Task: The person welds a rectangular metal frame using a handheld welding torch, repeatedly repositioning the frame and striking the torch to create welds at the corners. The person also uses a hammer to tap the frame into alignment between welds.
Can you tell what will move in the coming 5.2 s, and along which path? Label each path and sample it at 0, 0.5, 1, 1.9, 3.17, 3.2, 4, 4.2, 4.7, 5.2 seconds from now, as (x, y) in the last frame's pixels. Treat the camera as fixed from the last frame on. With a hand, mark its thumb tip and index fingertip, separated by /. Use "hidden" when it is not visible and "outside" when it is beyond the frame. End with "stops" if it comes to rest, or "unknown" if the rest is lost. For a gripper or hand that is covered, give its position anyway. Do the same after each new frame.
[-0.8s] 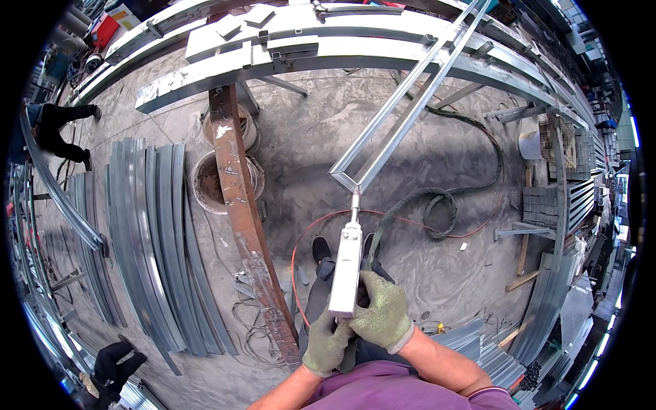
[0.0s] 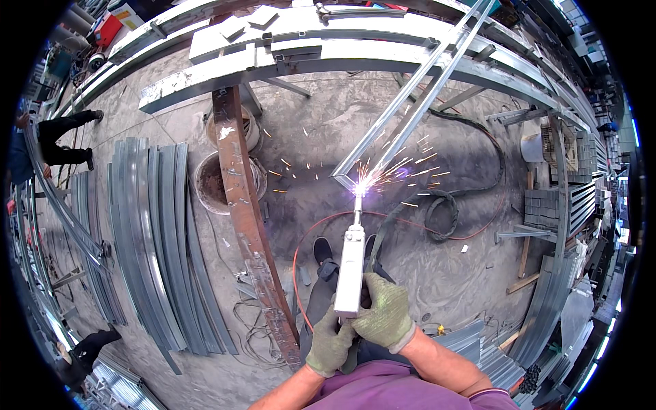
silver handheld welding torch: (351, 266) (352, 269) (353, 273) (357, 281) (356, 274) (356, 275) (472, 263) (486, 264) (499, 258) (494, 255)
long rectangular metal frame: (422, 90) (422, 90) (422, 90) (422, 90) (422, 90) (422, 90) (422, 90) (426, 84) (450, 95) (460, 103)
left hand: (357, 317)/(355, 303) (357, 320)/(355, 306) (356, 324)/(355, 311) (361, 331)/(355, 311) (362, 324)/(359, 313) (361, 324)/(360, 317) (364, 207)/(349, 174) (382, 157)/(346, 124) (427, 149)/(397, 121) (368, 354)/(345, 352)
right hand: (340, 307)/(356, 283) (339, 310)/(357, 289) (339, 313)/(357, 292) (344, 318)/(359, 294) (347, 314)/(360, 293) (347, 315)/(361, 294) (438, 283)/(449, 264) (455, 281)/(467, 258) (478, 273)/(488, 251) (478, 263)/(479, 251)

